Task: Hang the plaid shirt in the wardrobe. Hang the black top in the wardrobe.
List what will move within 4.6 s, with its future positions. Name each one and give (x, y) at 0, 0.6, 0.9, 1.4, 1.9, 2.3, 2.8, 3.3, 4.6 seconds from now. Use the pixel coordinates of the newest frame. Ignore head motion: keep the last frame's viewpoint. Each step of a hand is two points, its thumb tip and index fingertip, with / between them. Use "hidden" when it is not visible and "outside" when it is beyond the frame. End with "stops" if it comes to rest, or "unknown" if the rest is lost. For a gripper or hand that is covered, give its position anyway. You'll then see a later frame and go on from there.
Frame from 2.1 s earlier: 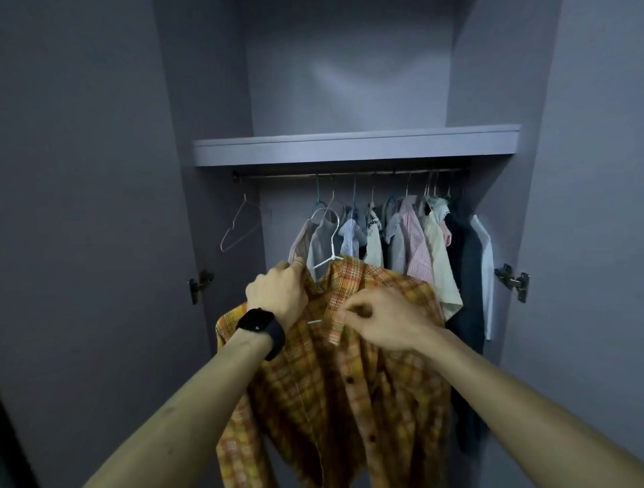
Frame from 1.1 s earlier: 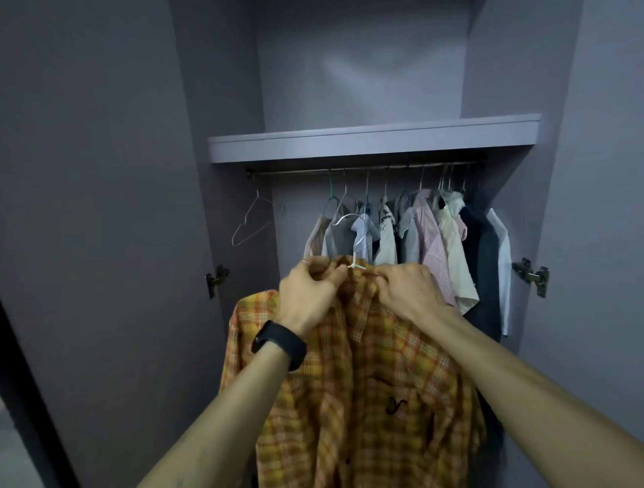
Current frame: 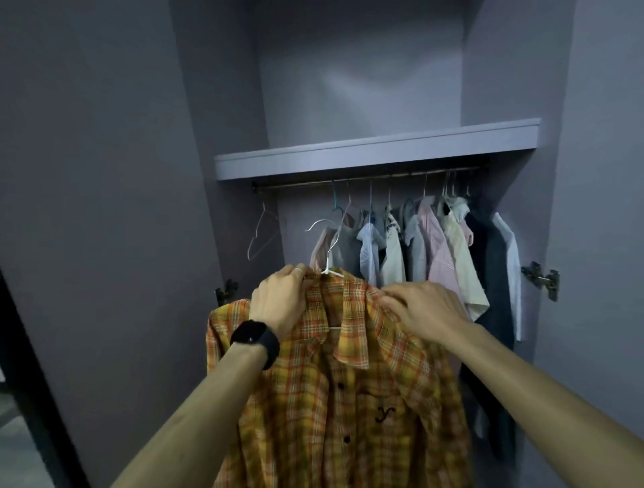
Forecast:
yellow plaid shirt on hanger: (340, 387) (318, 349) (298, 316) (286, 295) (293, 290) (298, 301) stops
left hand: (310, 275)/(308, 272) (282, 269)/(279, 249) (227, 247)/(233, 215) (216, 234)/(211, 204) (212, 244)/(208, 211) (333, 237)/(332, 214) outside unknown
right hand: (377, 297)/(380, 298) (331, 282)/(345, 290) (304, 260)/(304, 264) (296, 218)/(303, 216) (286, 245)/(299, 253) (384, 234)/(381, 230) outside unknown

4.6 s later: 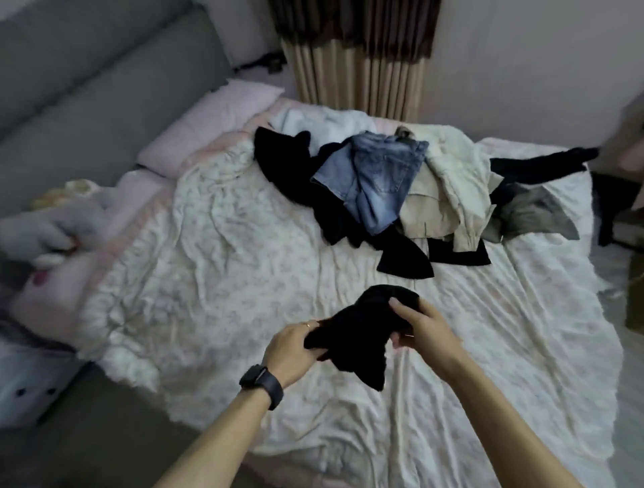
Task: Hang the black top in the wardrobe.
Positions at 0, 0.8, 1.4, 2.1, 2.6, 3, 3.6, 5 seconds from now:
left hand: (326, 346)/(327, 339) outside unknown
right hand: (388, 301)/(382, 307) (55, 411)/(53, 425) unknown

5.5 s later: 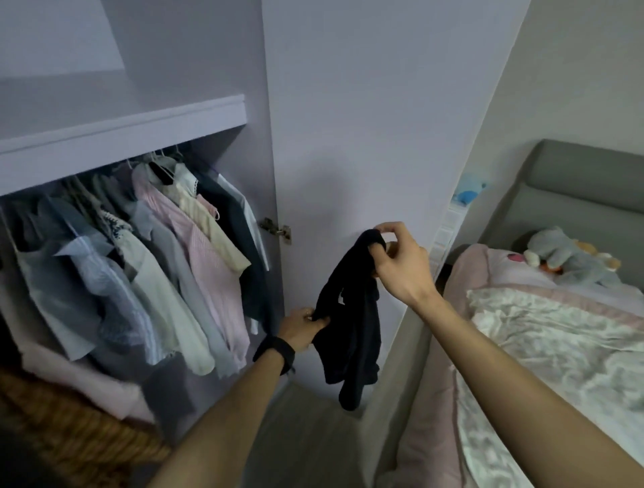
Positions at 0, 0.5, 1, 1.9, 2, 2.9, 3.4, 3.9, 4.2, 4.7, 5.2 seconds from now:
black top: (352, 322) (271, 327) (160, 382) outside outside outside outside (109, 454) (158, 374) (140, 384) (161, 376)
white wire hanger: hidden outside outside outside outside outside outside outside (64, 277) (164, 279) (158, 326)
left hand: (329, 319)/(324, 325) (189, 332)/(184, 320) (56, 361)/(49, 380) outside outside outside outside (43, 389)/(7, 338) (68, 333)/(73, 307) (110, 333)/(95, 278) (97, 332)/(76, 334)
right hand: (374, 244)/(371, 234) (316, 282)/(316, 277) (219, 313)/(210, 312) outside outside outside outside (137, 293)/(194, 297) (175, 277)/(215, 283) (136, 228)/(126, 247) (123, 313)/(130, 319)

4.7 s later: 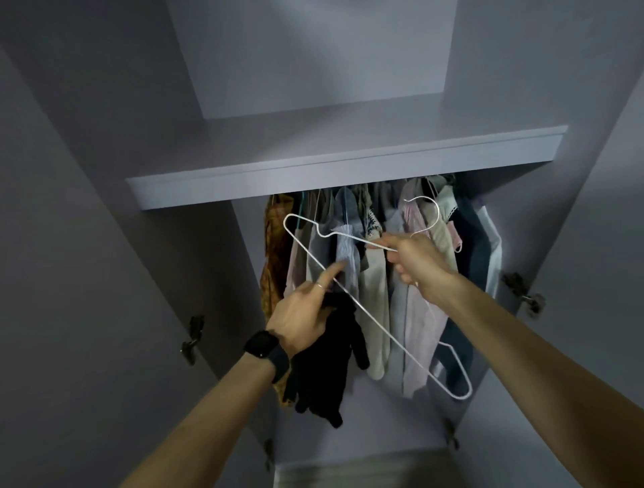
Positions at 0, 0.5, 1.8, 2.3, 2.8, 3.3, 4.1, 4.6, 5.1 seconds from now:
black top: (327, 357) (340, 363) (304, 319) (334, 320) (361, 327) (341, 349) (301, 326) (294, 353) (293, 379)
white wire hanger: (382, 287) (359, 322) (407, 218) (323, 258) (359, 280) (342, 279) (291, 274) (305, 285) (291, 303)
left hand: (330, 305)/(340, 261) (323, 301)/(313, 295) (315, 242)/(319, 241) (256, 204)/(265, 208) (327, 259)/(324, 248) (334, 264)/(329, 272) (293, 244)/(289, 267) (302, 258)/(294, 281) (295, 275)/(293, 293)
right hand: (384, 235)/(371, 246) (344, 296)/(346, 303) (441, 226)/(440, 242) (370, 262)/(381, 281) (353, 250)/(378, 262) (389, 276)/(390, 302) (405, 282)/(403, 281) (350, 287)/(349, 281) (346, 299)/(344, 276)

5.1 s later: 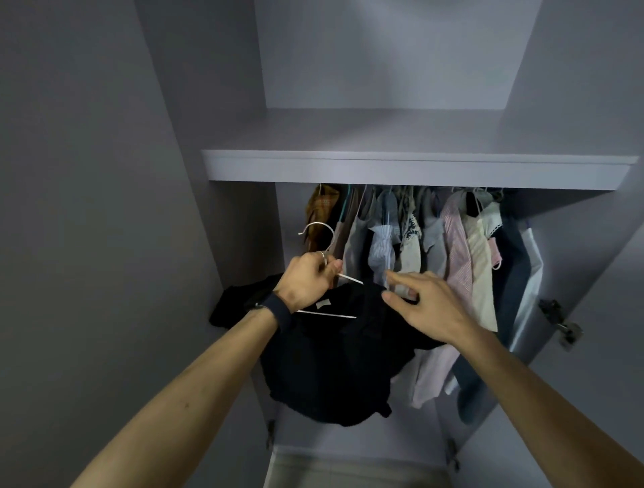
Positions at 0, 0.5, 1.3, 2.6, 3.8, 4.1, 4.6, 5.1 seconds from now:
black top: (327, 352) (328, 352) (253, 311) (262, 252) (280, 243) (280, 243) hidden hidden
white wire hanger: (334, 284) (311, 270) (261, 239) (269, 204) (286, 195) hidden hidden hidden
left hand: (340, 260)/(334, 277) (310, 252)/(303, 249) (221, 264)/(218, 235) (223, 265)/(218, 234) (355, 320)/(354, 299) (473, 401)/(483, 387) outside unknown
right hand: (384, 291)/(383, 270) (347, 301)/(358, 305) (263, 262)/(264, 270) (273, 236)/(276, 242) (412, 329)/(407, 319) (529, 457)/(532, 445) unknown

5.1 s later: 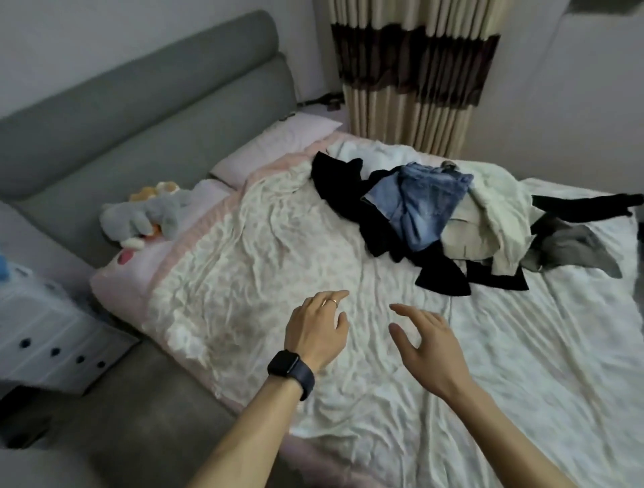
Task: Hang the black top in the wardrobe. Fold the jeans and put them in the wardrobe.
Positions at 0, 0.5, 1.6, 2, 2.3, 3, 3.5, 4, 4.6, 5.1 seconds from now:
blue jeans: (421, 201) (421, 201) (416, 219) (366, 291) (360, 302) (368, 296) (375, 295) (330, 312) (377, 189) (564, 41)
left hand: (341, 311)/(346, 290) (389, 264)/(394, 256) (387, 266)/(385, 264) (305, 372)/(309, 369) (323, 377)/(329, 371) (388, 333)/(384, 321) (346, 320)/(351, 315) (266, 317)/(271, 310) (286, 54)/(295, 39) unknown
right hand: (392, 329)/(391, 309) (429, 308)/(437, 300) (437, 288)/(434, 304) (379, 333)/(388, 350) (381, 349)/(390, 367) (384, 342)/(387, 344) (399, 338)/(417, 324) (362, 292)/(365, 285) (585, 109)/(586, 63) unknown

